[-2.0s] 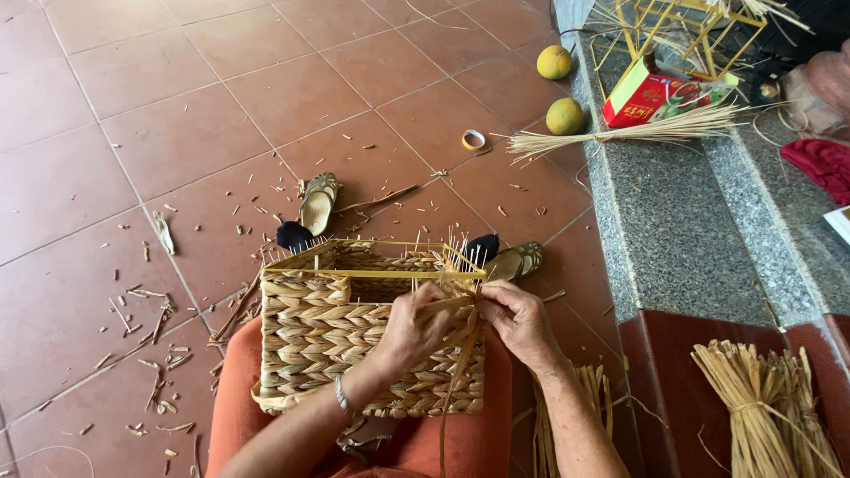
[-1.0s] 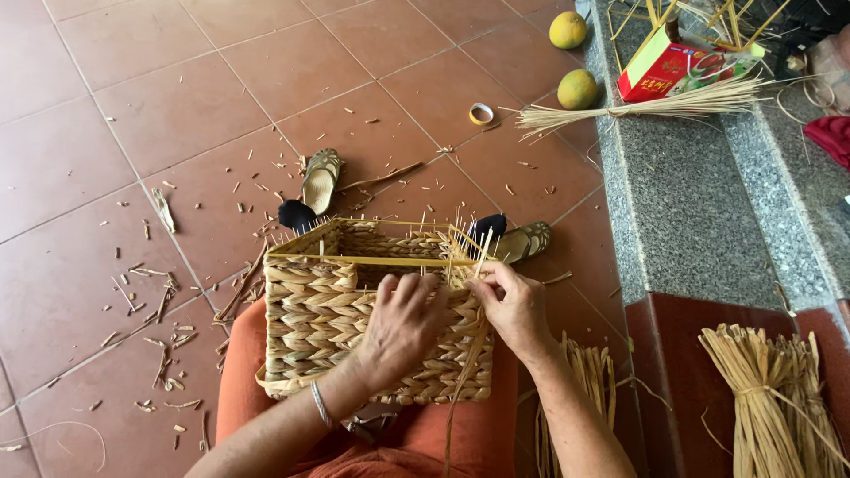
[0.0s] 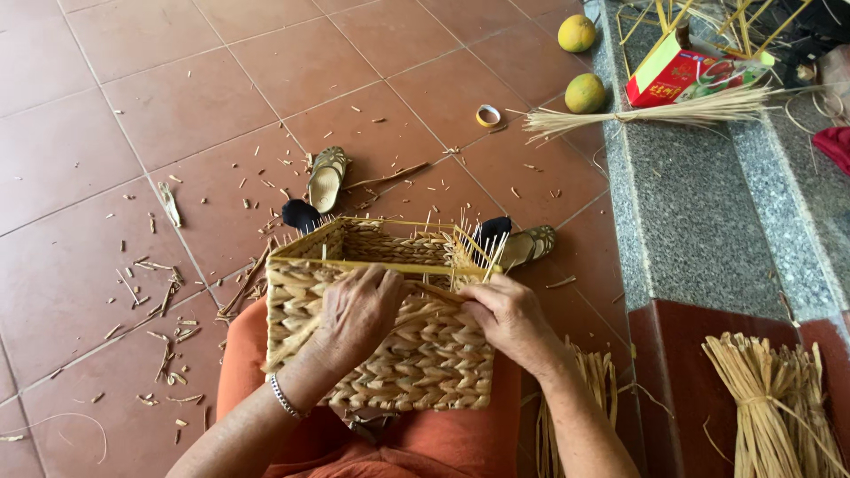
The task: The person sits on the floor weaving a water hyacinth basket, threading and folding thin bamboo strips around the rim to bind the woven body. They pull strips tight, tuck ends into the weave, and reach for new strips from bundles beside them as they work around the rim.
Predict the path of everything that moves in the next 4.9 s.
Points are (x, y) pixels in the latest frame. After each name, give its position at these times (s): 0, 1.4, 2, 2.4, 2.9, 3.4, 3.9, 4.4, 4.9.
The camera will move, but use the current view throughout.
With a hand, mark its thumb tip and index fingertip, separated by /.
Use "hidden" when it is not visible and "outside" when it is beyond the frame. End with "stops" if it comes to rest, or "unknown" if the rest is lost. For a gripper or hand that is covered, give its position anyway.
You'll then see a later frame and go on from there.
woven water hyacinth basket: (380, 316) (377, 313) (383, 303) (396, 296) (426, 289) (390, 287) (386, 297) (380, 295) (389, 292)
long dried water hyacinth strip: hidden hidden hidden hidden hidden (549, 358) (270, 323) (168, 264) (342, 290)
twisted water hyacinth weaving strand: (305, 335) (292, 295) (285, 306) (335, 295) (380, 292) (368, 297) (350, 304) stops
left hand: (408, 288)/(395, 287) (379, 292)/(381, 275) (373, 305)/(363, 314) (375, 307)/(369, 301) (403, 299)/(397, 296) (392, 329)/(394, 293) (131, 268)/(179, 257) (291, 274)/(301, 260) (458, 293)/(454, 283)
right hand: (464, 308)/(460, 291) (450, 296)/(454, 293) (464, 285)/(466, 281) (613, 344)/(613, 343) (589, 377)/(585, 365) (545, 382)/(552, 364) (477, 320)/(473, 311) (460, 281)/(465, 272) (475, 302)/(478, 292)

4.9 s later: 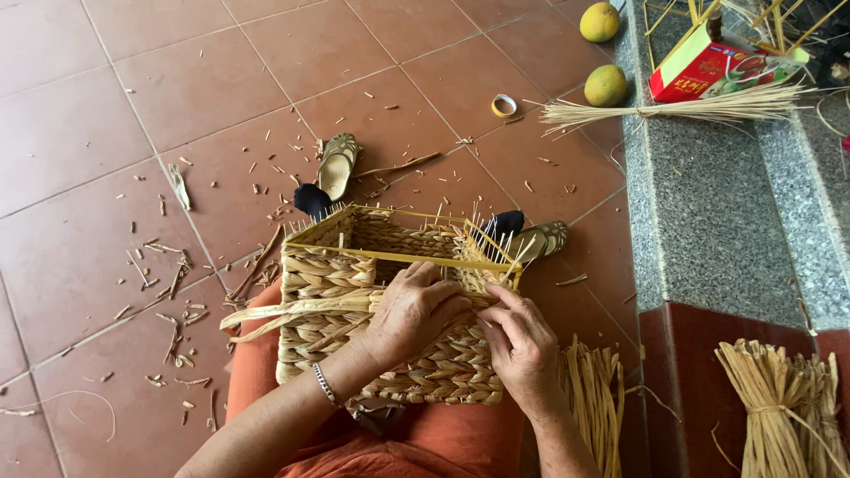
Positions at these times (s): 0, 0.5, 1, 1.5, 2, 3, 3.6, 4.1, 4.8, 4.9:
long dried water hyacinth strip: (348, 304) (347, 304) (336, 309) (356, 305) (350, 298) (340, 307) (332, 319) (316, 314) (333, 281) (326, 257)
left hand: (465, 312)/(462, 301) (465, 315)/(461, 295) (395, 323)/(433, 299) (418, 243)/(419, 236) (432, 274)/(440, 276) (414, 259)/(417, 268) (410, 243)/(404, 254) (407, 317)/(399, 284) (395, 292)/(376, 292) (391, 282)/(393, 280)
right hand: (483, 321)/(486, 312) (479, 286)/(485, 273) (457, 312)/(454, 293) (456, 279)/(464, 274) (422, 298)/(445, 274) (437, 286)/(436, 270) (419, 288)/(425, 275) (440, 292)/(446, 281) stops

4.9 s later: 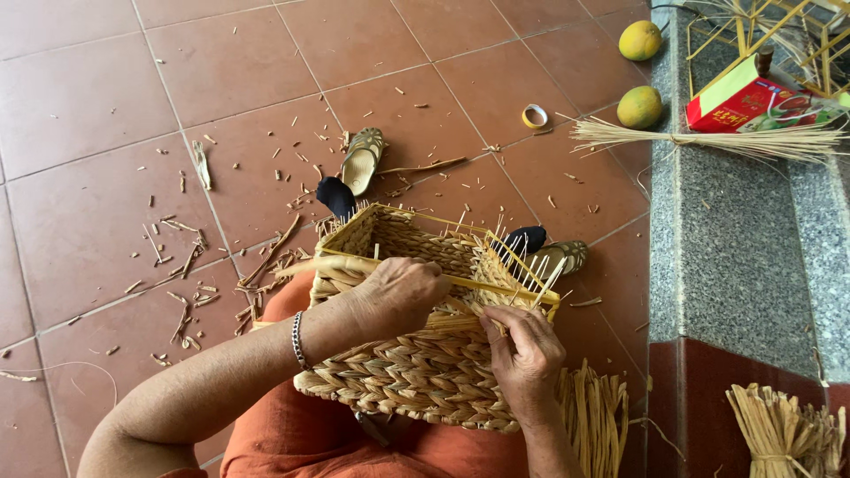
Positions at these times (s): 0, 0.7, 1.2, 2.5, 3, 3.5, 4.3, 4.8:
long dried water hyacinth strip: (365, 270) (347, 329) (356, 315) (353, 348) (350, 287) (368, 269) (354, 273) (387, 274)
twisted water hyacinth weaving strand: hidden (327, 314) hidden (539, 243) (523, 214) (536, 221) (545, 233) (542, 239)
left hand: (428, 303)/(430, 300) (426, 329)/(427, 314) (445, 390)/(439, 352) (440, 354)/(445, 337) (458, 308)/(461, 296) (458, 303)/(461, 280) (468, 324)/(487, 297) (502, 299)/(503, 278)
right hand: (483, 320)/(489, 311) (483, 321)/(489, 313) (481, 317)/(489, 309) (480, 310)/(489, 312) (482, 310)/(492, 311) (484, 312)/(493, 314) (483, 326)/(490, 320) (496, 347)/(495, 335)

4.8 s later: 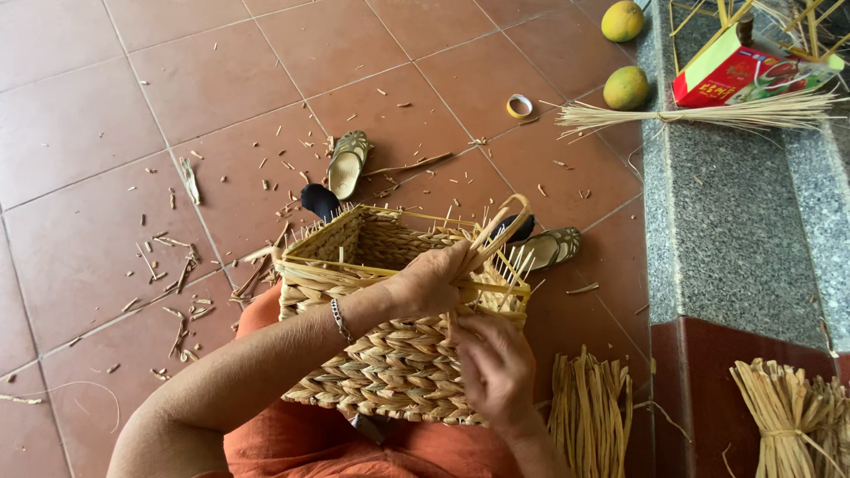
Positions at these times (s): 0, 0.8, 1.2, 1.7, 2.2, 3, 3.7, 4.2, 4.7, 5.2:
woven water hyacinth basket: (398, 319) (386, 320) (378, 325) (371, 329) (368, 326) (368, 323) (381, 332) (385, 334) (396, 328) (397, 322)
long dried water hyacinth strip: (352, 272) (289, 285) (278, 281) (267, 291) (263, 317) (343, 283) (530, 405) (529, 419) (515, 408) (489, 414)
twisted water hyacinth weaving strand: (505, 226) (504, 227) (391, 382) (318, 435) (311, 434) (315, 425) (316, 422) (311, 411) (439, 404) (597, 303)
left hand: (470, 289)/(470, 267) (445, 287)/(453, 266) (422, 318)/(423, 299) (432, 325)/(428, 311) (424, 325)/(420, 312) (425, 320)/(423, 308) (427, 322)/(425, 312) (444, 326)/(454, 308) (459, 316)/(471, 302) (475, 307)/(474, 298)
right hand: (461, 337)/(457, 325) (459, 305)/(460, 300) (459, 300)/(452, 302) (462, 303)/(437, 291) (478, 310)/(474, 311) (481, 403)/(486, 400) (582, 466)/(589, 450) (557, 468)/(564, 454) (501, 324)/(501, 307) (475, 326)/(479, 319)

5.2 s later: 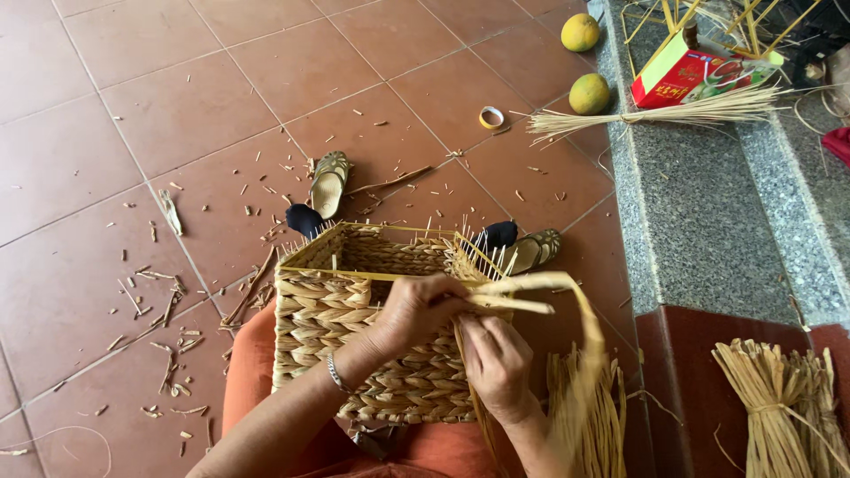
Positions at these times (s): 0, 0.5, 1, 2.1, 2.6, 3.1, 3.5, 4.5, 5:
woven water hyacinth basket: (388, 325) (388, 327) (392, 326) (393, 321) (394, 317) (391, 314) (428, 295) (442, 291) (413, 290)
long dried water hyacinth strip: (483, 405) (489, 400) (490, 395) (486, 370) (486, 322) (507, 367) (515, 372) (541, 352) (529, 359)
dried water hyacinth strip: hidden hidden hidden hidden hidden hidden hidden (653, 342) (529, 300)
twisted water hyacinth weaving strand: (574, 289) (653, 361) (605, 389) hidden hidden hidden hidden hidden hidden
left hand: (462, 304)/(460, 296) (474, 321)/(473, 301) (452, 328)/(457, 319) (463, 292)/(461, 285) (462, 294)/(459, 290) (465, 296)/(464, 290) (469, 302)/(473, 287) (493, 282)/(495, 261) (460, 313)/(468, 297)
right hand: (463, 323)/(466, 315) (493, 308)/(513, 298) (485, 307)/(511, 312) (489, 335)/(523, 327) (491, 322)/(511, 342) (516, 383)/(525, 392) (583, 384)/(581, 384) (660, 343)/(664, 336) (505, 295)/(514, 288)

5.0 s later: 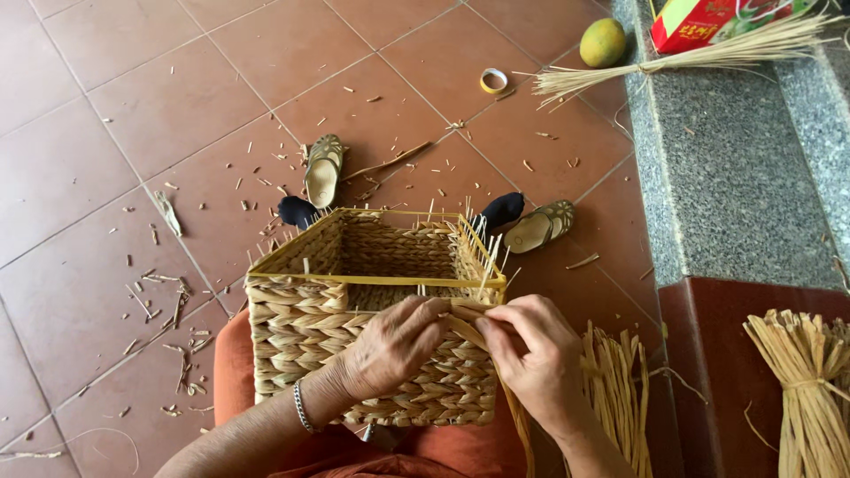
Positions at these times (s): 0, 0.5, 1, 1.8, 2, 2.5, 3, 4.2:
long dried water hyacinth strip: (511, 398) (500, 407) (503, 365) (534, 371) (541, 371) (540, 375) (538, 371) hidden
dried water hyacinth strip: (511, 325) (537, 333) (525, 319) (522, 300) (577, 318) (571, 333) (524, 319) (667, 332)
left hand: (433, 341)/(440, 324) (429, 345)/(436, 326) (443, 300)/(471, 269) (483, 334)/(486, 304) (472, 317)/(480, 300) (466, 305)/(465, 299) (474, 298)/(473, 285) (480, 333)/(491, 311)
right hand: (482, 321)/(492, 313) (463, 314)/(482, 323) (481, 366)/(506, 340) (534, 291)/(537, 287) (523, 299)/(526, 286) (508, 307)/(517, 310) (528, 313)/(538, 301) (548, 338)/(546, 325)

